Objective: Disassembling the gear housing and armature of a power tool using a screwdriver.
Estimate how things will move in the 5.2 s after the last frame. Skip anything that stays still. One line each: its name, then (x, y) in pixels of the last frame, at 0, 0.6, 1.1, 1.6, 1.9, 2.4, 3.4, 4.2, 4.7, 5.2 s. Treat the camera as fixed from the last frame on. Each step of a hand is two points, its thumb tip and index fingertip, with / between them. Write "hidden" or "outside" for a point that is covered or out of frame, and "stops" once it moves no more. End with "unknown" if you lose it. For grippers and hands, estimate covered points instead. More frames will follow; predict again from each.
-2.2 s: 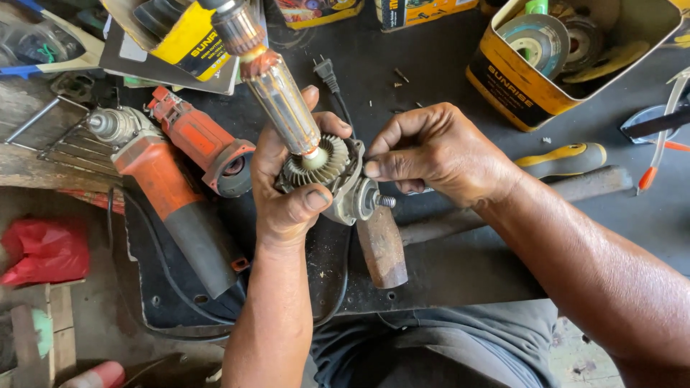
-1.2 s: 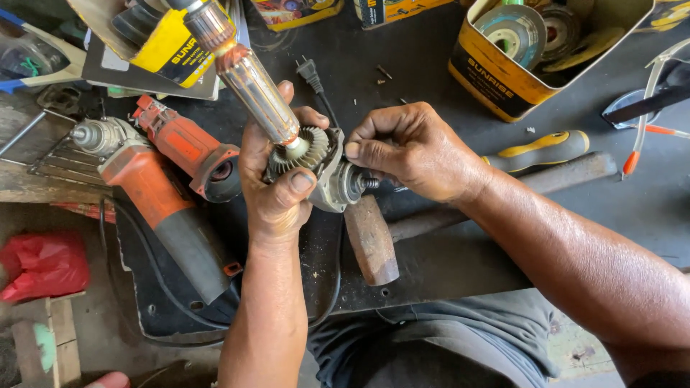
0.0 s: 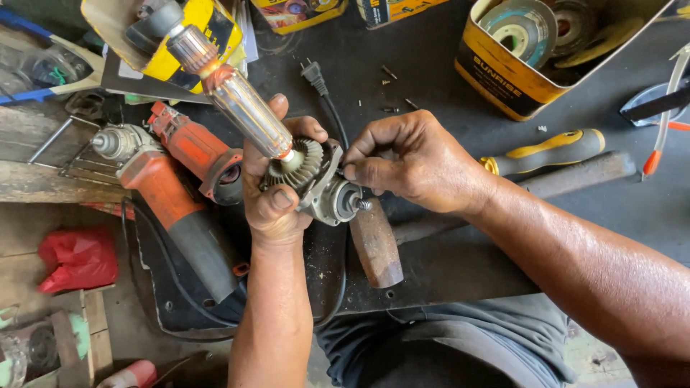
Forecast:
armature and metal gear housing assembly: (285, 153) (273, 140) (264, 155) (252, 152) (236, 148) (211, 142) (168, 146) (212, 176) (218, 176) (223, 175)
yellow and gray screwdriver: (501, 164) (501, 164) (495, 173) (498, 102) (444, 36) (460, 66) hidden (484, 159) (464, 162) (466, 164)
small dark screw: (340, 171) hidden hidden hidden hidden hidden hidden (290, 188) stops
left hand: (287, 193)/(280, 101) (270, 176)/(266, 90) (254, 193)/(264, 98) (240, 191)/(253, 96) (210, 182)/(237, 95) (153, 172)/(201, 93) (135, 184)/(144, 111) (213, 229)/(203, 115) (215, 231)/(207, 116) (225, 228)/(212, 114)
right hand: (344, 171)/(345, 173) (350, 150)/(358, 153) (519, 178)/(505, 148) (525, 126)/(533, 83) (486, 73)/(509, 36) (553, 91)/(538, 67) unknown

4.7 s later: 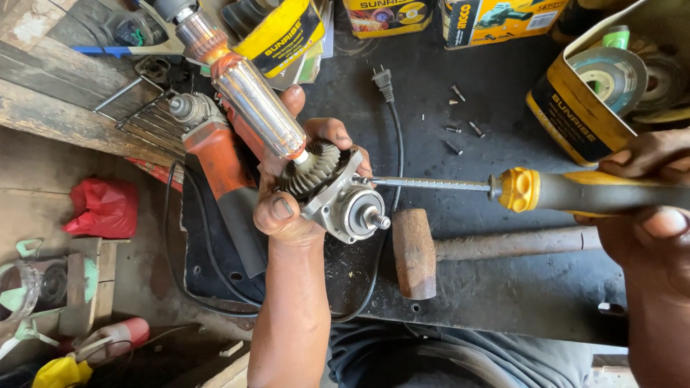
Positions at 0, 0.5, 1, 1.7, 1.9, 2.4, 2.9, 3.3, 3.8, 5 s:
armature and metal gear housing assembly: (299, 154) (304, 154) (324, 157) (323, 153) (306, 164) (338, 156) (332, 151) (344, 153) (328, 146) (331, 147)
yellow and gray screwdriver: (534, 190) (533, 192) (536, 187) (554, 167) (561, 170) (553, 163) (543, 159) (550, 160) (530, 156) (534, 158)
small dark screw: (362, 181) (364, 181) (382, 179) hidden hidden hidden hidden hidden hidden hidden
left hand: (289, 204)/(298, 96) (299, 203)/(304, 96) (327, 207)/(321, 98) (330, 202)/(322, 99) (307, 172)/(312, 99) (350, 205)/(331, 96) (345, 198)/(334, 95) (355, 198)/(348, 96) (340, 181)/(328, 87) (341, 185)/(333, 92)
right hand: (665, 224)/(629, 173) (663, 226)/(648, 163) (675, 204)/(645, 162) outside outside outside/(674, 113) outside/(679, 112) outside/(679, 118) outside/(640, 115) (680, 176)/outside

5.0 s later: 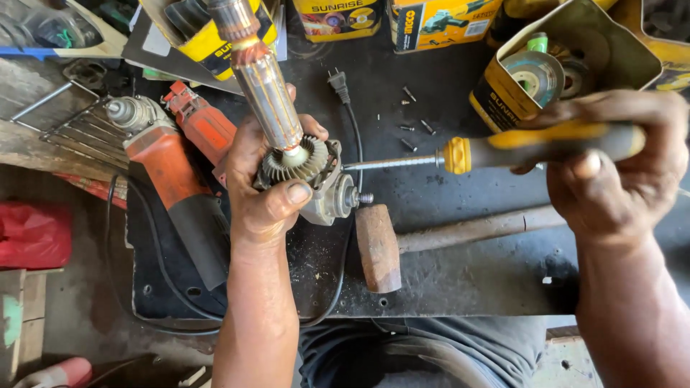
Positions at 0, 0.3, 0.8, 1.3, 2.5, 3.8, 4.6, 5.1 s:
armature and metal gear housing assembly: (289, 149) (290, 145) (281, 142) (288, 141) (278, 137) stops
yellow and gray screwdriver: (477, 153) (478, 155) (466, 156) (470, 156) (464, 152) (458, 152) stops
left hand: (301, 185)/(288, 95) (297, 184)/(285, 92) (292, 177)/(276, 90) (296, 175)/(282, 90) (288, 169)/(274, 85) stops
right hand: (590, 161)/(593, 104) (637, 159)/(582, 96) (592, 170)/(597, 98) (602, 150)/(583, 122) (589, 169)/(589, 102) (570, 176)/(582, 98) (572, 172)/(557, 104) (577, 159)/(579, 99)

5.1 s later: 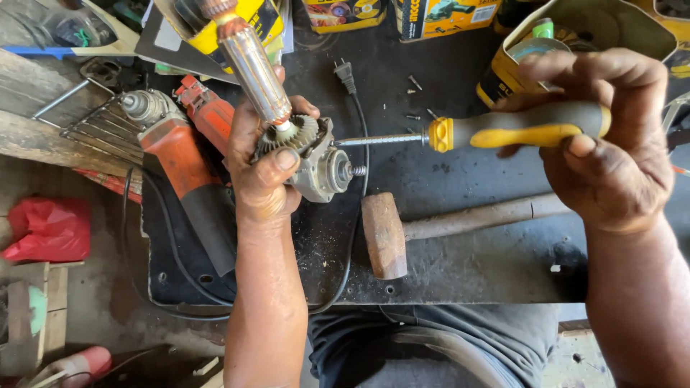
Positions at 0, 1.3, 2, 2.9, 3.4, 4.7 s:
left hand: (289, 154)/(277, 75) (287, 160)/(275, 79) (275, 167)/(264, 81) (296, 157)/(283, 81) (290, 157)/(277, 78) (289, 156)/(280, 77)
right hand: (581, 141)/(583, 80) (578, 152)/(571, 86) (559, 131)/(532, 119) (575, 114)/(537, 113) (578, 111)/(538, 103) (550, 117)/(528, 116)

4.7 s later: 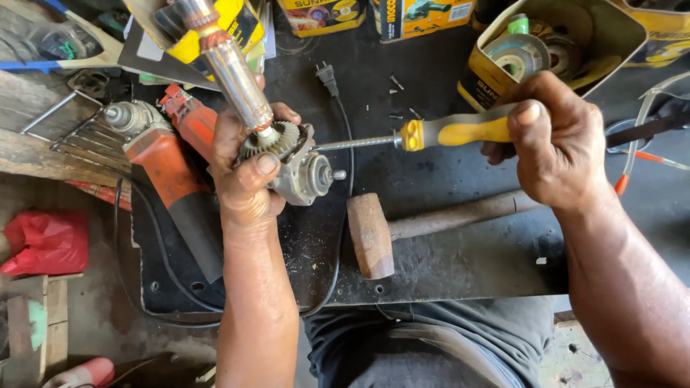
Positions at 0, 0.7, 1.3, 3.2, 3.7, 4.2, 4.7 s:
armature and metal gear housing assembly: (263, 129) (257, 129) (258, 129) hidden (262, 168) (258, 134) (255, 135)
yellow and gray screwdriver: (429, 134) (426, 136) (424, 136) (416, 149) (423, 150) (425, 145) (422, 142)
right hand: (522, 111)/(504, 110) (520, 143)/(511, 85) (515, 113)/(502, 122) (490, 165)/(481, 115) (517, 169)/(488, 112) (515, 166)/(511, 113) (509, 152)/(508, 118)

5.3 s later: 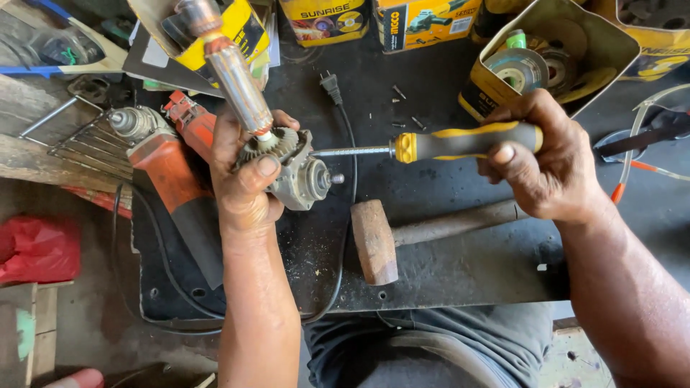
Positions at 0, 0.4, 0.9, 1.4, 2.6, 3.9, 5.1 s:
armature and metal gear housing assembly: (264, 135) (261, 132) (259, 141) (203, 126) (231, 129) (267, 130) (266, 147)
yellow and gray screwdriver: (422, 147) (416, 161) (404, 174) (416, 154) (461, 163) stops
small dark screw: (399, 124) (399, 124) (399, 124) (399, 124) (386, 115) hidden (350, 172)
left hand: (270, 164)/(261, 107) (260, 157)/(258, 108) (255, 158)/(247, 93) (195, 142)/(191, 92) (231, 144)/(227, 109) (265, 143)/(267, 123) (285, 163)/(243, 118)
right hand: (497, 150)/(496, 131) (444, 181)/(462, 142) (434, 192)/(440, 171) (452, 163)/(455, 143) (400, 119)/(395, 113) (360, 184)/(350, 172) (354, 167)/(366, 170)

